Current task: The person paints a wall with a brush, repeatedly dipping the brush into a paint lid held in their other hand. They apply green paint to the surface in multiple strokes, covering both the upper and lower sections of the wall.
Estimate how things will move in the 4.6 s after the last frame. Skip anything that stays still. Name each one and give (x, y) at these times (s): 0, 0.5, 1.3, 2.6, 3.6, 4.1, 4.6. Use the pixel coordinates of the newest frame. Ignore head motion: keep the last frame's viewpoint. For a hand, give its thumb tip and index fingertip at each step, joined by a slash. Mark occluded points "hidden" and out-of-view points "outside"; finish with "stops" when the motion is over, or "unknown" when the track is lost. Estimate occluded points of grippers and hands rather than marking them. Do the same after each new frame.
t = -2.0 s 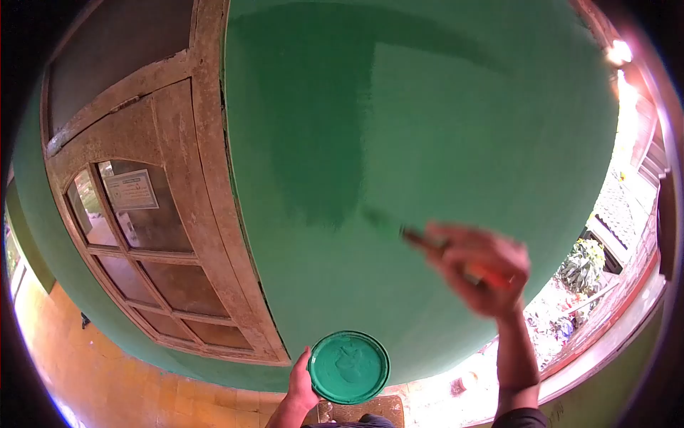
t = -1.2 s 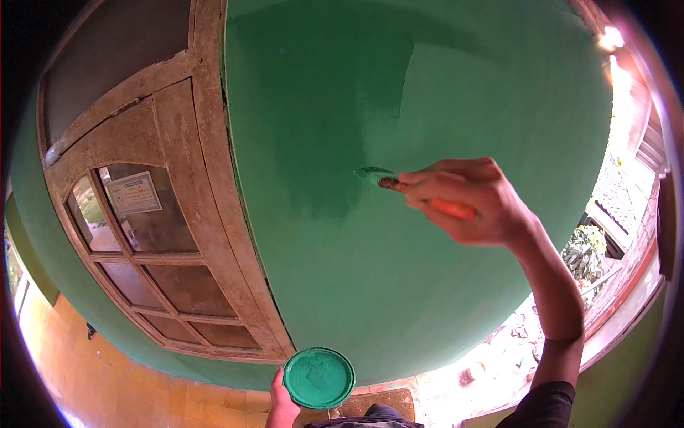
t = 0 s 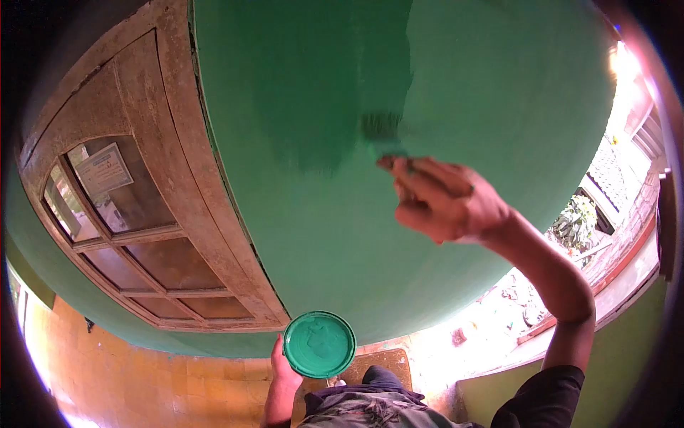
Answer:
paintbrush with orange handle: (400, 173) (441, 139) (490, 62) (501, 60) (450, 94) outside outside
round green paint lid: (319, 345) (319, 345) (322, 337) (325, 335) (334, 345) (331, 344) hidden
right hand: (409, 189)/(423, 195) (442, 152)/(449, 160) (489, 70)/(492, 66) (500, 70)/(498, 65) (463, 100)/(460, 94) outside outside

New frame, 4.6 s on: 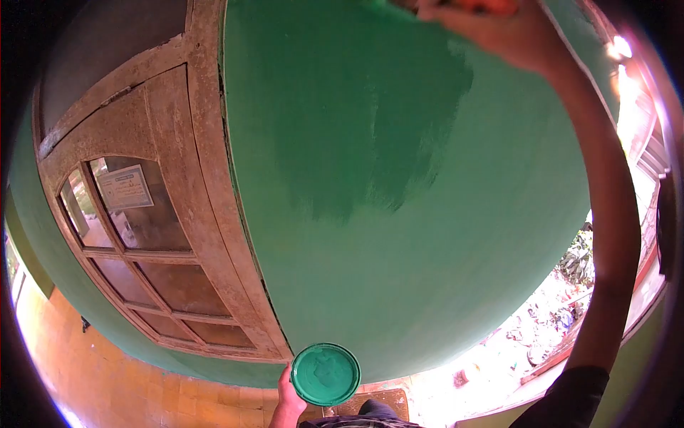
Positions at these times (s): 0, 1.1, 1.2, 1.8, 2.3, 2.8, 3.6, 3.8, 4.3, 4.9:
paintbrush with orange handle: (438, 3) (432, 70) (448, 32) outside (427, 39) (408, 199) (382, 244) (370, 272) (350, 269) (300, 261)
round green paint lid: hidden (322, 373) (323, 374) (322, 375) (321, 378) (331, 382) (328, 387) (329, 387) (326, 385) (323, 382)
right hand: (435, 18)/(433, 11) (425, 84)/(440, 85) (435, 34)/(432, 29) outside (423, 51)/(422, 45) (415, 202)/(421, 205) (392, 264)/(396, 266) (378, 283)/(374, 278) (364, 285)/(361, 282) (313, 280)/(310, 275)

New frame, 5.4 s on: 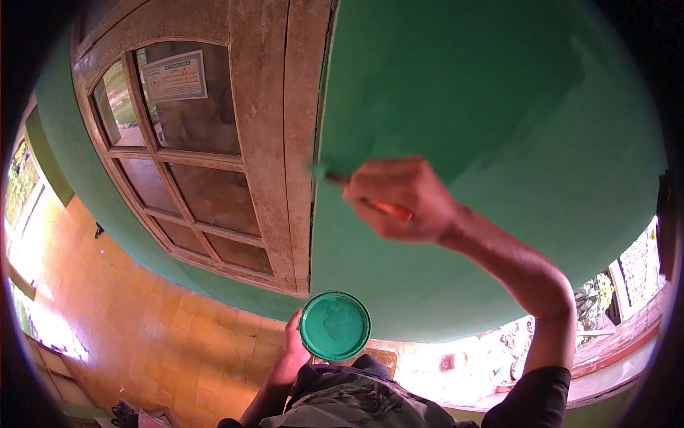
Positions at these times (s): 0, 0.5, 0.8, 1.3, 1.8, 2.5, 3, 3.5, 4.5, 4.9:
paintbrush with orange handle: (357, 189) (359, 178) (366, 161) (391, 208) (404, 221) (405, 155) (362, 140) (364, 140) (509, 207) (479, 238)
round green paint lid: (335, 326) (333, 325) (334, 324) (334, 325) (339, 331) (339, 333) (340, 333) (338, 334) (352, 331) (357, 340)
left hand: (296, 309)/(317, 307) (294, 309)/(316, 306) (296, 308)/(320, 305) (297, 309)/(318, 306) (304, 311)/(326, 311) (300, 313)/(322, 312) (302, 315)/(324, 313) (300, 315)/(323, 314) (319, 308)/(340, 309) (327, 316)/(346, 317)
right hand: (364, 208)/(365, 202) (361, 193)/(368, 192) (373, 172)/(380, 177) (400, 222)/(403, 227) (408, 244)/(415, 247) (410, 186)/(415, 175) (367, 167)/(369, 147) (379, 159)/(372, 151) (513, 216)/(511, 213) (483, 245)/(490, 249)

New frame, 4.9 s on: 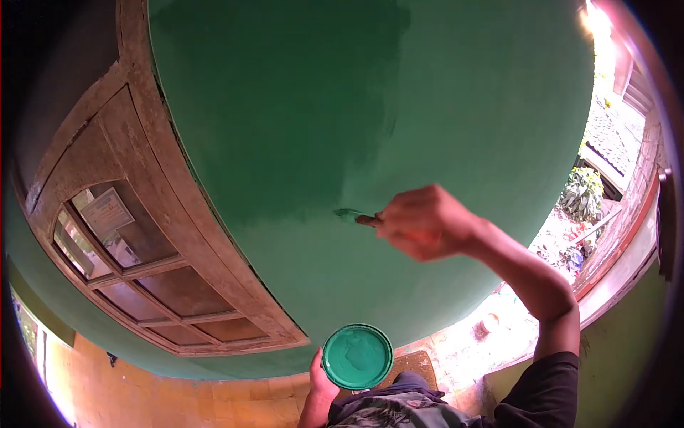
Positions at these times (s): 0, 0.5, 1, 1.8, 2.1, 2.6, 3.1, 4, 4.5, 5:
paintbrush with orange handle: (385, 226) (384, 225) (383, 326) (412, 326) (421, 324) (398, 352) (434, 313) (464, 25) outside outside
round green paint lid: (357, 356) (359, 347) (375, 340) (375, 335) (378, 330) (385, 328) (386, 331) (385, 333) (384, 333) hidden
left hand: (319, 348)/(338, 341) (320, 338)/(340, 331) (339, 328)/(358, 325) (341, 329)/(358, 324) (342, 327)/(362, 322) (353, 328)/(372, 324) (354, 332)/(370, 326) (349, 330)/(365, 324) (349, 326)/(367, 321) unknown
right hand: (394, 230)/(399, 230) (389, 238)/(395, 240) (389, 331)/(379, 329) (410, 327)/(412, 327) (419, 328)/(419, 325) (405, 361)/(397, 357) (444, 310)/(443, 312) (466, 28)/(458, 22) outside outside

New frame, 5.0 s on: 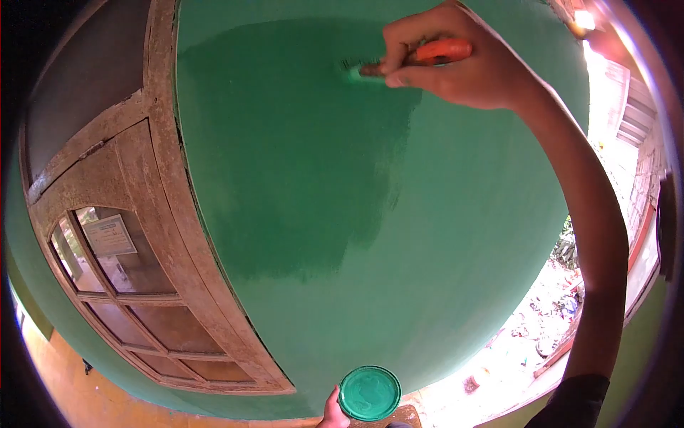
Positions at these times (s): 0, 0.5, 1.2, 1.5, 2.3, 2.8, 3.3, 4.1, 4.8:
paintbrush with orange handle: (404, 62) (436, 117) (465, 77) (475, 72) (505, 41) (504, 71) (506, 75) (527, 77) (539, 94)
round green paint lid: hidden hidden (372, 400) (369, 400) (367, 398) (366, 401) (378, 398) (398, 391) (408, 393)
right hand: (404, 67)/(403, 62) (436, 127)/(438, 125) (467, 79)/(466, 74) (473, 64)/(477, 61) (498, 58)/(498, 56) (502, 77)/(501, 72) (506, 76)/(507, 75) (527, 76)/(529, 76) (533, 97)/(533, 95)

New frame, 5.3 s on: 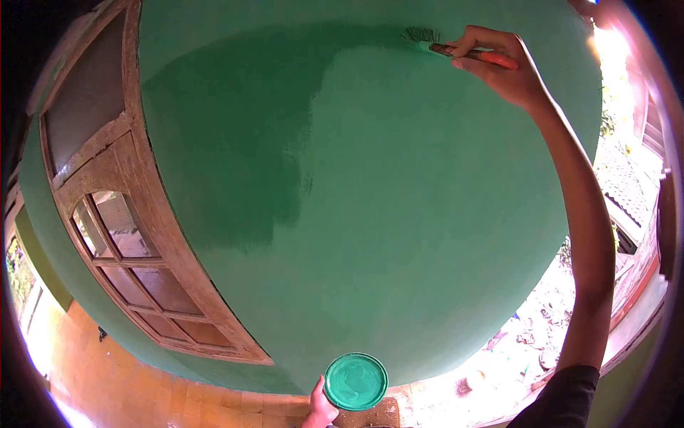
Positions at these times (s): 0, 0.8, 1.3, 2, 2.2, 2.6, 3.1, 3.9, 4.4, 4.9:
paintbrush with orange handle: (460, 51) (371, 3) (342, 25) (365, 92) (372, 79) (358, 104) (348, 112) (342, 83) (395, 341) (383, 351)
round green paint lid: (356, 381) (363, 380) (363, 380) (365, 379) (363, 381) (362, 381) (361, 381) (357, 379) (343, 375) (337, 377)
right hand: (470, 48)/(469, 46) (383, 17)/(389, 14) (351, 20)/(363, 16) (384, 98)/(381, 98) (385, 77)/(370, 76) (374, 109)/(365, 109) (348, 116)/(359, 115) (338, 93)/(350, 90) (390, 341)/(390, 339) (379, 350)/(381, 350)

